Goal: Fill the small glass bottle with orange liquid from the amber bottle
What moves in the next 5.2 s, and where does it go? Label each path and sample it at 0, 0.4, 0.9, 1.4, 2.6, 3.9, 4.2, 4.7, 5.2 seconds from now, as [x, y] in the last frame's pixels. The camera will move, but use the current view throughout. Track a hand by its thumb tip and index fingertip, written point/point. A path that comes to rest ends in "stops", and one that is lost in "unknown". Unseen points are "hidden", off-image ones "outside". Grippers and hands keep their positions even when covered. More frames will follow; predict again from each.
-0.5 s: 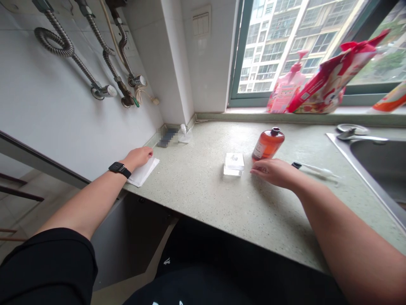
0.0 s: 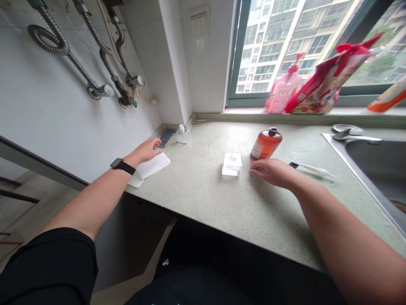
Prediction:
white paper tissue: [154, 165] [153, 166] [176, 148] [241, 154] [242, 160] [240, 164] [254, 152] [244, 158] [243, 164]
left hand: [162, 153]/[161, 146] [157, 163]/[155, 160] [182, 140]/[180, 138] [237, 147]/[226, 150] [226, 151]/[228, 154] [236, 155]/[233, 158] [231, 150]/[225, 138] [232, 172]/[230, 157] [234, 171]/[233, 155]
right hand: [250, 172]/[255, 177] [250, 173]/[254, 177] [255, 159]/[257, 165] [249, 156]/[243, 161] [257, 155]/[257, 155] [241, 161]/[239, 161] [255, 152]/[250, 151] [246, 160]/[239, 156] [238, 168]/[234, 161]

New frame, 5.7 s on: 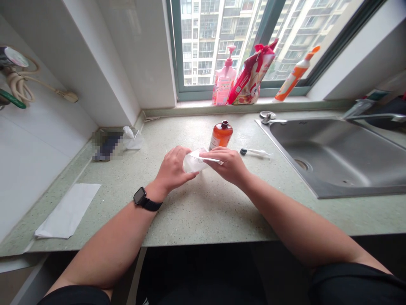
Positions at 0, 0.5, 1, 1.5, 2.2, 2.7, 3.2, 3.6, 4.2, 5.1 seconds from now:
white paper tissue: [204, 159] [209, 151] [204, 163] [211, 156] [202, 187] stops
small square glass bottle: [193, 164] [189, 155] [192, 162] [192, 159] [175, 144] [179, 146] [190, 153] [191, 154] [192, 156] [194, 159]
white pump top with tube: [261, 152] [261, 152] [261, 152] [261, 152] [261, 152] [261, 152] [261, 152] [259, 153] [272, 117] [216, 151]
left hand: [198, 172]/[192, 156] [193, 165]/[182, 151] [200, 172]/[191, 155] [196, 169]/[188, 153] [181, 152]/[165, 142] [183, 155]/[169, 143] [193, 162]/[181, 149] [194, 164]/[184, 151] [194, 165]/[186, 151] [197, 169]/[192, 151]
right hand: [204, 160]/[198, 158] [209, 151]/[205, 153] [203, 164]/[195, 161] [207, 156]/[200, 152] [200, 179]/[203, 177] [207, 188]/[205, 182] [273, 113]/[264, 122] [260, 158]/[263, 152] [267, 127]/[269, 121] [218, 156]/[218, 149]

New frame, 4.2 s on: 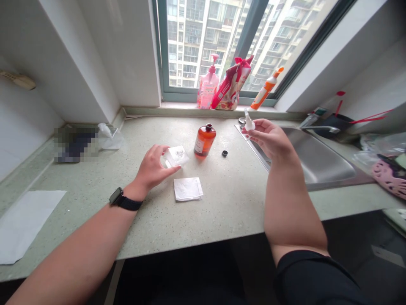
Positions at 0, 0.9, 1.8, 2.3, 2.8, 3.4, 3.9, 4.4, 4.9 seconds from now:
small square glass bottle: [176, 158] [179, 161] [180, 163] [180, 161] [179, 160] [181, 159] [183, 160] [185, 165] [186, 167]
white pump top with tube: [249, 123] [200, 153] [195, 155] [192, 152] [191, 151] [193, 150] [194, 153] [197, 159] [198, 160]
left hand: [178, 167]/[171, 152] [182, 171]/[177, 152] [188, 173]/[181, 154] [187, 172]/[179, 153] [186, 171]/[178, 152] [186, 170]/[177, 151] [187, 172]/[179, 152] [190, 177]/[184, 155] [192, 178]/[186, 156]
right hand: [246, 132]/[247, 127] [202, 157]/[202, 151] [192, 163]/[189, 145] [193, 164]/[190, 141] [197, 163]/[193, 138] [201, 160]/[194, 141] [200, 159]/[195, 141] [190, 169]/[187, 159] [193, 169]/[186, 159]

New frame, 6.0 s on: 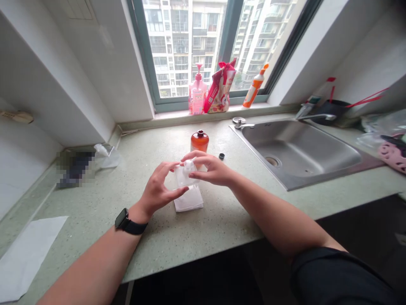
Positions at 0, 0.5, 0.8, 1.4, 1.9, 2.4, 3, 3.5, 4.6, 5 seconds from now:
small square glass bottle: [185, 176] [221, 154] [234, 133] [225, 140] stops
white pump top with tube: [190, 168] [227, 135] [246, 119] [230, 129] [231, 129] [226, 129] stops
small square glass bottle: [110, 159] [110, 159] [110, 159] [110, 159] [110, 159] [110, 159] [110, 159] [105, 160] [170, 174] [173, 177]
white pump top with tube: [101, 150] [101, 150] [101, 150] [101, 150] [101, 150] [101, 150] [101, 150] [100, 151] [182, 166] [185, 170]
left hand: [188, 187]/[182, 166] [181, 179]/[180, 163] [180, 178]/[180, 165] [179, 177]/[180, 167] [179, 177]/[180, 168] [177, 176]/[178, 166] [137, 153]/[128, 145] [117, 157]/[92, 153] [176, 178]/[174, 158] [180, 182]/[177, 160]
right hand: [188, 177]/[182, 170] [220, 146]/[215, 138] [237, 126]/[237, 121] [224, 131]/[228, 129] [222, 141]/[233, 131] [226, 137]/[238, 128] [193, 166]/[186, 164] [189, 174]/[183, 173] [185, 171]/[183, 164] [183, 173]/[185, 168]

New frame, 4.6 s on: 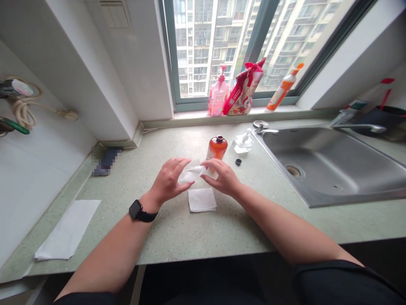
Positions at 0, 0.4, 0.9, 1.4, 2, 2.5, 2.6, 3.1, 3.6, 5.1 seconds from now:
white pump top with tube: [200, 169] [202, 173] [202, 172] [200, 167] [199, 165] [199, 165] [199, 166] [201, 167] [203, 166] [214, 162]
right hand: [202, 174]/[201, 168] [200, 176]/[202, 172] [203, 178]/[196, 166] [205, 170]/[205, 152] [206, 168]/[208, 150] [205, 169]/[208, 149] [201, 173]/[207, 150] [201, 175]/[207, 151] [200, 176]/[206, 153] [214, 165]/[212, 154]

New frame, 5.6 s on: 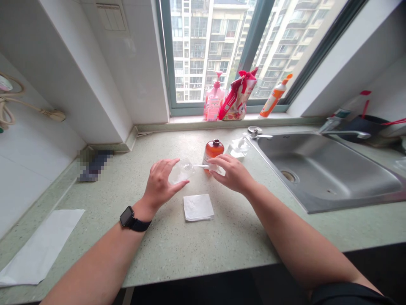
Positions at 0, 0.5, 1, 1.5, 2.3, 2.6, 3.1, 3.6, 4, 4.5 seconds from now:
white pump top with tube: [213, 168] [241, 151] [252, 161] [249, 165] stops
right hand: [210, 171]/[206, 165] [235, 153]/[234, 146] [252, 167]/[249, 161] [249, 171]/[247, 165] [221, 158]/[225, 144] [209, 164]/[216, 147] [207, 164]/[214, 151] [206, 168]/[213, 151] stops

